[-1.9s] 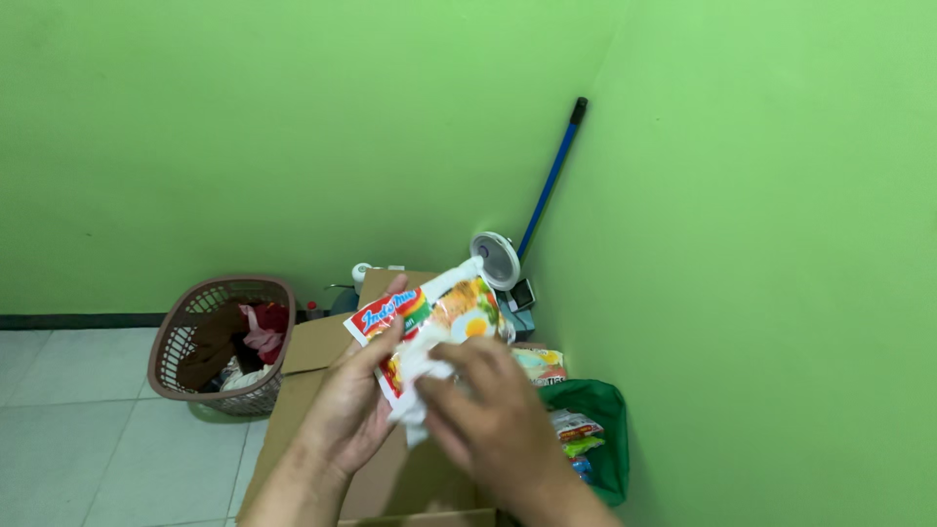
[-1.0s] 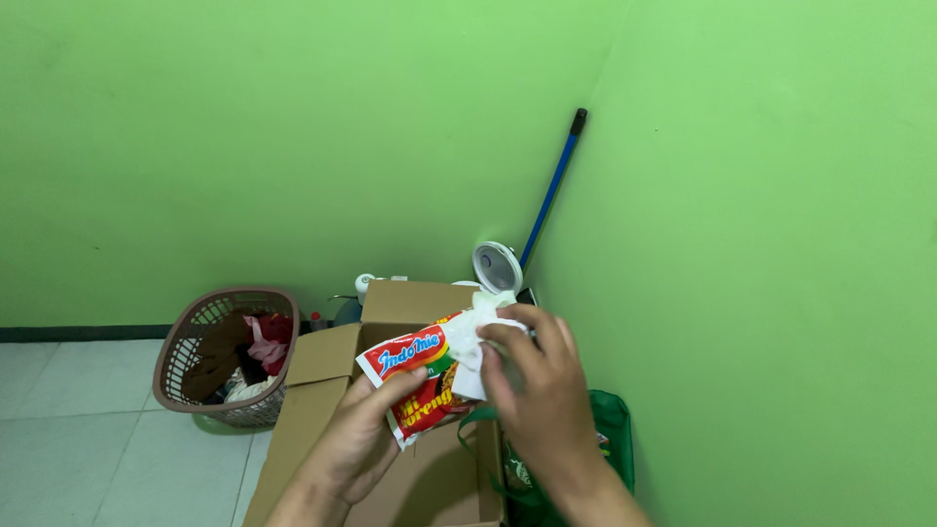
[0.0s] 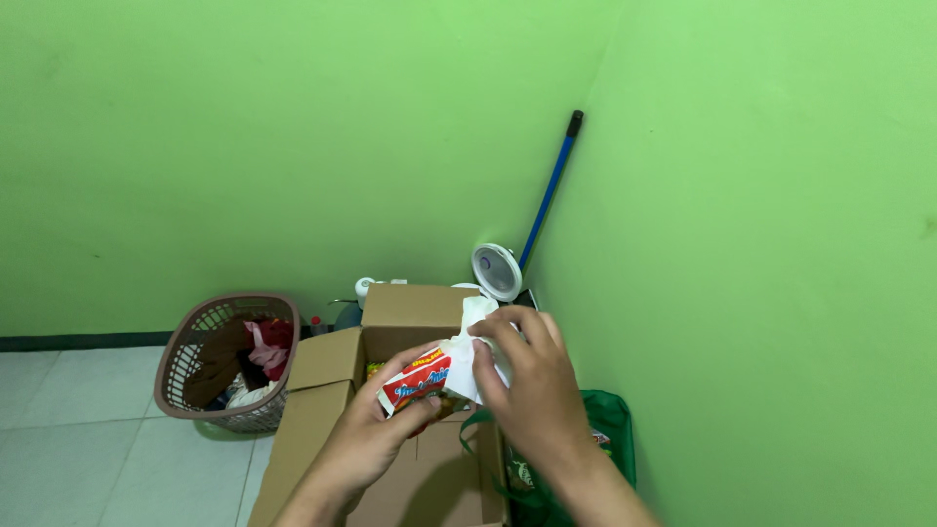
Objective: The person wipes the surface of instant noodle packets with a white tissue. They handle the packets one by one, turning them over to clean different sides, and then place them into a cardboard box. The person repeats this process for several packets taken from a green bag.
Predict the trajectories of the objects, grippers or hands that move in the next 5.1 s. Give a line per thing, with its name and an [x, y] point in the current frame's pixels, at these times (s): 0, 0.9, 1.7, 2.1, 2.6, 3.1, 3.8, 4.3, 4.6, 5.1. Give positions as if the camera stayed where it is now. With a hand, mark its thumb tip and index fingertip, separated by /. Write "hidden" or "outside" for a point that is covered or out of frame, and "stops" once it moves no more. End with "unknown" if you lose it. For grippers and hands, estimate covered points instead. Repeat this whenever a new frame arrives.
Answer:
Indomie Mi goreng noodle packet: [438, 372] [408, 372] [400, 373] [404, 375] [407, 382] [417, 384] [409, 402] [393, 400] [390, 386] [395, 384]
white tissue: [471, 348] [522, 368] [519, 381] [523, 402] [507, 367] [518, 373] [508, 370] [503, 355] [498, 329] [471, 356]
left hand: [434, 401]/[439, 354] [384, 380]/[405, 350] [371, 372]/[385, 346] [363, 360]/[387, 345] [381, 371]/[396, 359] [378, 369]/[402, 359] [372, 378]/[400, 370] [359, 380]/[383, 376] [359, 369]/[376, 356] [364, 363]/[382, 349]
right hand: [479, 350]/[477, 333] [508, 344]/[505, 352] [492, 376]/[492, 376] [499, 376]/[495, 380] [475, 346]/[468, 350] [494, 338]/[468, 333] [485, 334]/[470, 337] [495, 318]/[470, 332] [519, 311]/[508, 269] [469, 352]/[481, 325]

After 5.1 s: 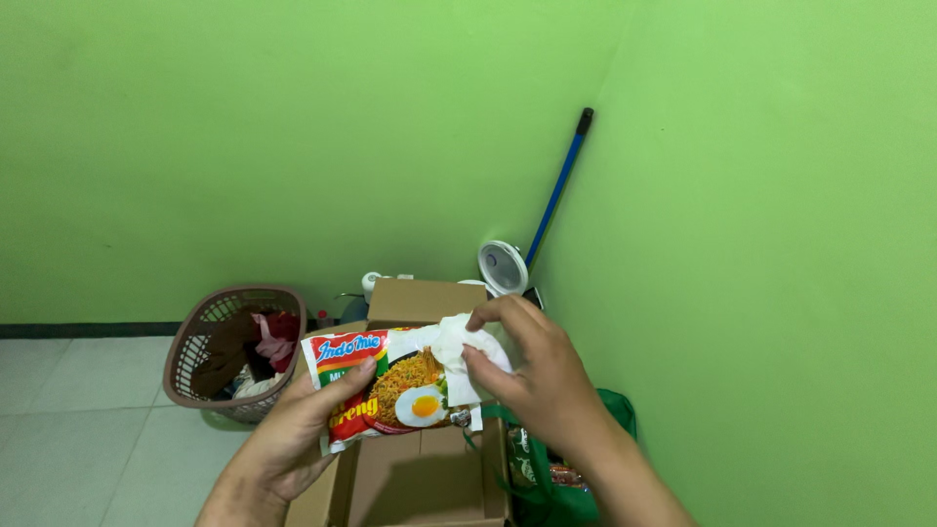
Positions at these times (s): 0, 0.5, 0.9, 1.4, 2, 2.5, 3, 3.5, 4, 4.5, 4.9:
Indomie Mi goreng noodle packet: [394, 382] [392, 370] [402, 357] [410, 328] [398, 318] [403, 332] [423, 344] [443, 367] [448, 387] [439, 391] [427, 373]
white tissue: [470, 356] [466, 346] [510, 324] [521, 315] [515, 349] [479, 356] [498, 349] [518, 344] [522, 362] [477, 366] [452, 387]
left hand: [363, 361]/[381, 347] [361, 352]/[385, 339] [370, 337]/[398, 329] [380, 309]/[409, 305] [368, 297]/[397, 293] [377, 312]/[405, 307] [395, 326]/[418, 320] [426, 350]/[438, 346] [432, 369]/[443, 367] [417, 361]/[444, 366] [374, 344]/[422, 335]
right hand: [468, 352]/[481, 324] [464, 364]/[477, 339] [522, 323]/[540, 303] [536, 332]/[539, 306] [529, 344]/[539, 321] [474, 345]/[476, 341] [509, 328]/[499, 349] [530, 329]/[509, 333] [518, 337]/[505, 346] [484, 373]/[487, 335] [464, 431]/[438, 379]

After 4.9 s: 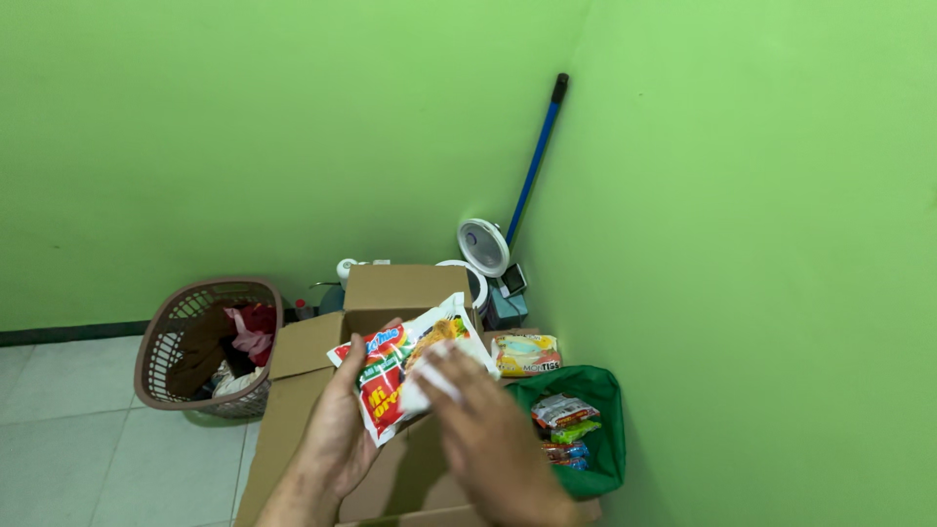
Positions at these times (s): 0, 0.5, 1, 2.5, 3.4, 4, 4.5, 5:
Indomie Mi goreng noodle packet: [410, 366] [437, 347] [428, 341] [430, 326] [425, 394] [444, 370] [460, 354] [420, 367]
white tissue: [435, 379] [401, 358] [450, 335] [418, 398] [424, 358] [496, 318] [394, 402] [533, 326]
left hand: [353, 339]/[403, 327] [368, 325]/[428, 324] [354, 330]/[409, 308] [370, 329]/[427, 321] [444, 409]/[439, 368] [444, 401]/[439, 344] [439, 413]/[442, 360] [396, 365]/[412, 345]
right hand: [449, 423]/[419, 372] [405, 410]/[389, 373] [446, 387]/[441, 347] [435, 442]/[414, 407] [449, 393]/[435, 363] [517, 332]/[514, 314] [423, 435]/[410, 406] [548, 326]/[544, 304]

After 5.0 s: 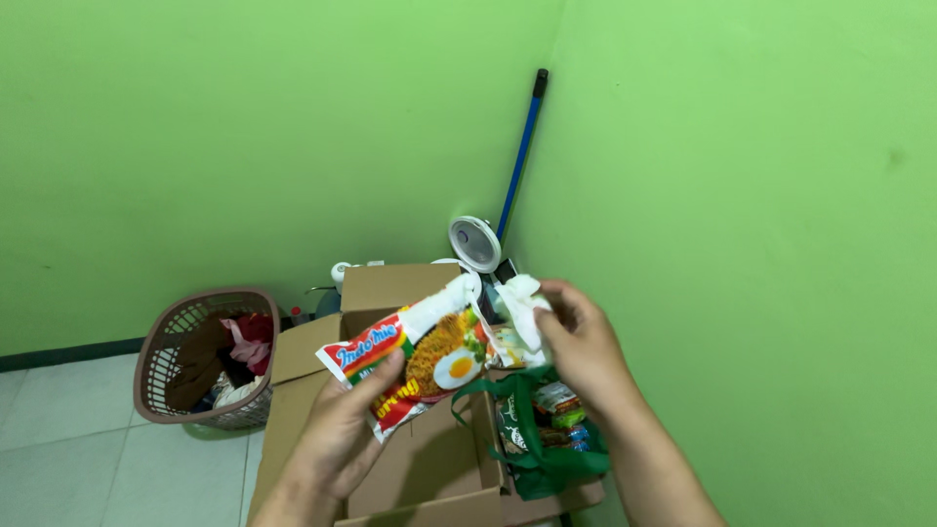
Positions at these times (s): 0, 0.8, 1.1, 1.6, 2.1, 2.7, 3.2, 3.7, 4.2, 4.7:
Indomie Mi goreng noodle packet: [414, 357] [453, 324] [439, 324] [422, 338] [429, 362] [452, 343] [439, 339] [447, 361] [447, 366] [435, 366]
white tissue: [521, 312] [515, 334] [471, 344] [443, 387] [416, 334] [413, 332] [483, 296] [484, 303] [527, 332] [493, 316]
left hand: [390, 356]/[405, 337] [406, 336]/[396, 330] [360, 327]/[423, 308] [331, 327]/[416, 298] [369, 326]/[438, 319] [364, 337]/[432, 327] [358, 317]/[436, 294] [370, 345]/[440, 318] [359, 363]/[434, 332] [346, 354]/[426, 328]
right hand: [536, 310]/[531, 290] [477, 334]/[482, 310] [452, 370]/[478, 316] [436, 432]/[418, 397] [417, 379]/[396, 346] [418, 384]/[399, 348] [484, 327]/[474, 295] [491, 335]/[480, 309] [532, 346]/[526, 332] [505, 335]/[497, 320]

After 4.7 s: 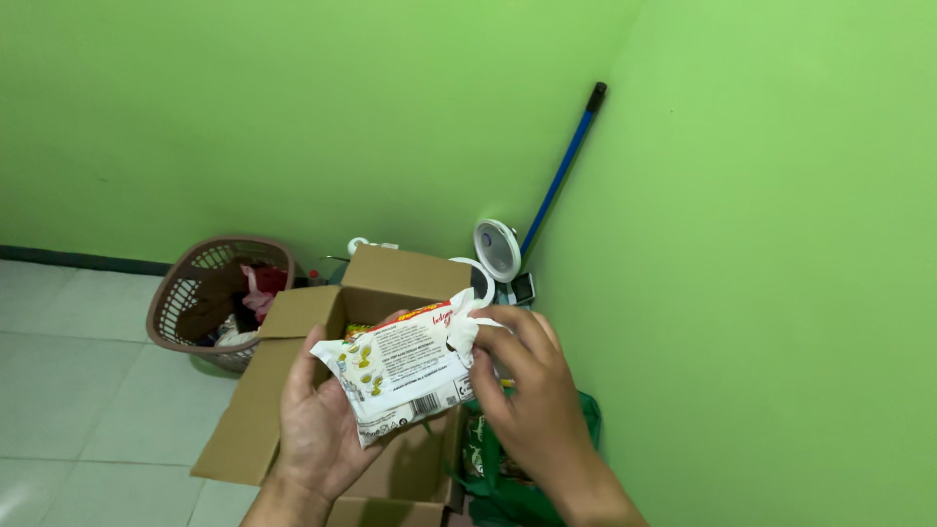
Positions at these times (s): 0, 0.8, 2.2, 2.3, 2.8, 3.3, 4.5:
Indomie Mi goreng noodle packet: [403, 367] [366, 357] [369, 350] [373, 348] [370, 337] [387, 300] [374, 298]
white tissue: [468, 332] [486, 335] [438, 338] [463, 306] [469, 293] [333, 335] [311, 362]
left hand: [313, 332]/[405, 326] [277, 303]/[370, 316] [327, 310]/[380, 314] [326, 307]/[377, 318] [325, 302]/[382, 309] [316, 257]/[389, 276] [302, 275]/[376, 279]
right hand: [476, 356]/[471, 338] [512, 316]/[495, 303] [440, 330]/[455, 309] [466, 300]/[484, 280] [479, 289]/[494, 265] [338, 370]/[339, 336] [320, 399]/[310, 365]

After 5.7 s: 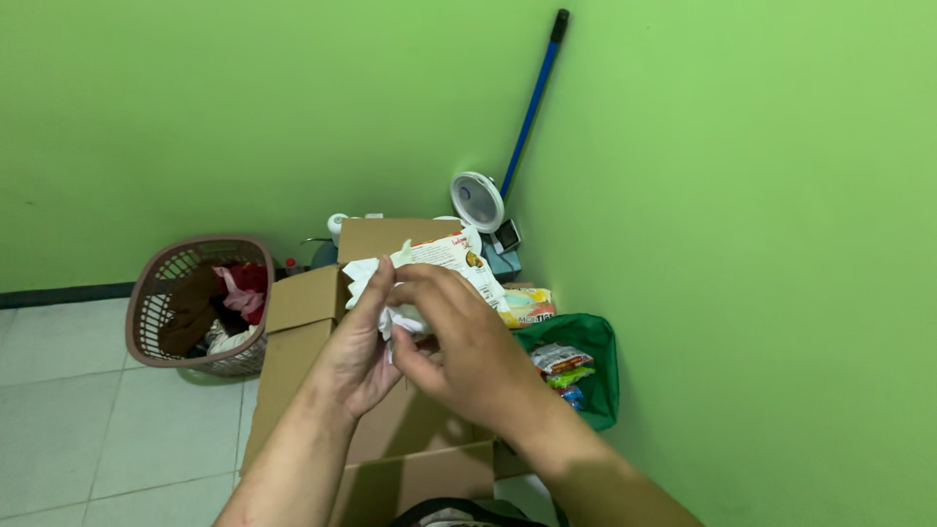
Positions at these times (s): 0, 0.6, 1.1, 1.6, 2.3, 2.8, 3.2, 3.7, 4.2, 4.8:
Indomie Mi goreng noodle packet: [433, 278] [440, 282] [456, 292] [473, 302] [457, 320] [464, 314] [479, 284] [464, 289] [416, 310] [431, 320]
white tissue: [401, 318] [416, 308] [427, 313] [457, 304] [435, 282] [429, 281] [414, 303] [453, 320] [375, 264] [395, 266]
left hand: [374, 265]/[426, 272] [400, 268]/[433, 261] [441, 298]/[365, 242] [462, 311]/[442, 272] [433, 296]/[414, 265] [423, 297]/[408, 269] [412, 299]/[398, 279] [453, 317]/[437, 290] [367, 297]/[407, 281] [382, 293]/[428, 284]
right hand: [394, 337]/[393, 294] [505, 292]/[452, 292] [474, 323]/[450, 310] [505, 318]/[472, 311] [509, 338]/[465, 328] [516, 325]/[470, 315] [538, 296]/[490, 286] [513, 298]/[466, 286] [430, 356]/[435, 302] [470, 305]/[459, 300]

